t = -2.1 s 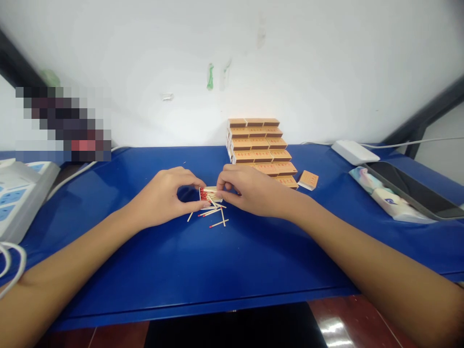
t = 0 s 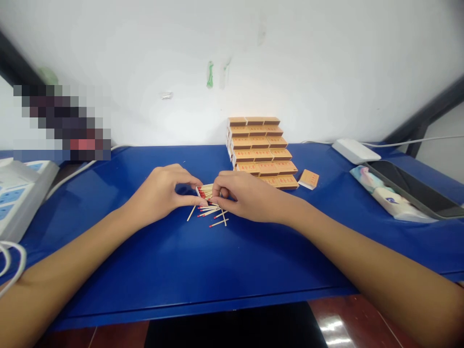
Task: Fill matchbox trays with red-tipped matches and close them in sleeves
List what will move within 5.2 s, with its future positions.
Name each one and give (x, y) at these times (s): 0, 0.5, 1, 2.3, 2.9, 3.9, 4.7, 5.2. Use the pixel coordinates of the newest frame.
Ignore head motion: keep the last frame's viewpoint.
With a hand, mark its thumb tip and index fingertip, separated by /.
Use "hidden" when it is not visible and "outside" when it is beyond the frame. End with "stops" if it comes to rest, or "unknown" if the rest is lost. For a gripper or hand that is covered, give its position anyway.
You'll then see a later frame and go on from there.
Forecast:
bunch of red-tipped matches: hidden hidden hidden (211, 204) (212, 200) (213, 192) (215, 195) (213, 196)
left hand: (210, 203)/(203, 191) (211, 208)/(207, 192) (211, 211)/(208, 195) (205, 193)/(200, 183) (206, 196)/(204, 182) (209, 204)/(210, 190) (210, 206)/(212, 195) (211, 206)/(213, 196)
right hand: (216, 198)/(221, 203) (217, 194)/(219, 196) (216, 194)/(220, 196) (225, 204)/(227, 207) (222, 198)/(225, 201) (217, 187)/(222, 190) (220, 187)/(223, 188) (217, 199)/(225, 200)

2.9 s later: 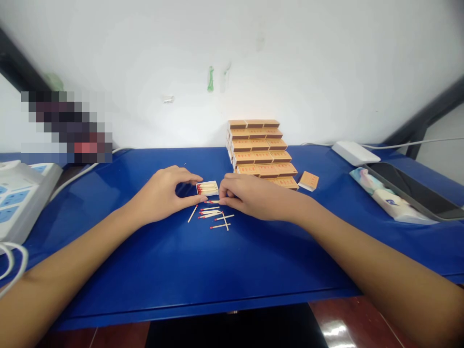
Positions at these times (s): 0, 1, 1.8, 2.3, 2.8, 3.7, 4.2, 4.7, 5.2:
matchbox tray: (207, 189) (214, 195) (215, 199) (214, 199) (215, 200) (212, 196) stops
bunch of red-tipped matches: (223, 222) (223, 222) (223, 222) (223, 222) (223, 222) (222, 220) (223, 217) (218, 195) (214, 194)
left hand: (207, 198)/(205, 184) (210, 205)/(211, 192) (211, 208)/(213, 197) (212, 207)/(214, 198) (212, 207)/(217, 199) (210, 202)/(210, 190) (209, 200)/(212, 184) (209, 201)/(213, 180) (210, 204)/(211, 188)
right hand: (223, 199)/(226, 203) (218, 189)/(223, 192) (221, 189)/(224, 190) (217, 201)/(226, 201) (219, 195)/(224, 197) (223, 224)/(236, 217) (232, 215)/(240, 220) (226, 193)/(232, 198) (222, 192)/(224, 195)

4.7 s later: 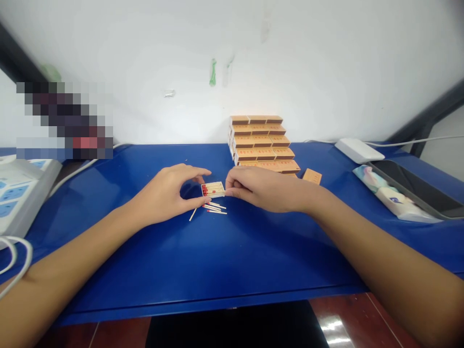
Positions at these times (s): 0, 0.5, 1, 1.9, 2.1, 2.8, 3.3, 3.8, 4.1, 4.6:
bunch of red-tipped matches: (217, 212) (217, 212) (217, 212) (217, 212) (217, 212) (217, 212) (217, 212) (214, 210) (213, 210) (219, 192)
left hand: (210, 198)/(214, 176) (211, 200)/(213, 185) (211, 200)/(215, 181) (210, 200)/(215, 180) (211, 199)/(215, 179) (209, 195)/(212, 176) (211, 199)/(213, 193) (209, 198)/(212, 193) (209, 197)/(213, 189) (209, 198)/(215, 187)
right hand: (228, 189)/(234, 195) (223, 189)/(226, 192) (218, 187)/(222, 191) (221, 188)/(224, 194) (221, 190)/(224, 195) (223, 187)/(227, 191) (221, 184)/(223, 189) (217, 212)/(227, 212) (221, 208)/(227, 211) (228, 189)/(234, 193)

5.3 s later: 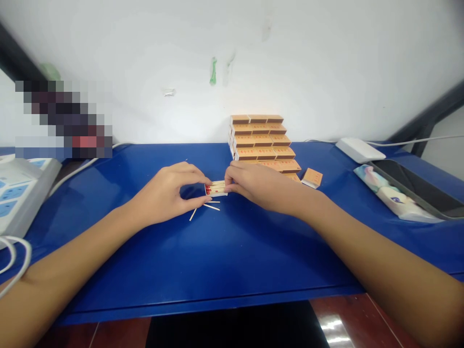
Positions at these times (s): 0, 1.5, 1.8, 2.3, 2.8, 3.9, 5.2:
pair of red-tipped matches: (212, 205) (212, 205) (212, 205) (210, 203) (211, 188) hidden hidden
single red-tipped match: (194, 213) (194, 213) (194, 213) (194, 213) (194, 213) (194, 213) (211, 183)
left hand: (210, 197)/(214, 190) (211, 197)/(212, 192) (210, 197)/(211, 192) (208, 191)/(210, 177) (207, 193)/(210, 175) (208, 194)/(212, 179) (210, 196)/(209, 173)
right hand: (228, 186)/(232, 190) (220, 181)/(221, 183) (222, 181)/(222, 185) (212, 208)/(219, 204) (218, 189)/(222, 191) (208, 201)/(206, 201) (210, 176)/(214, 177)

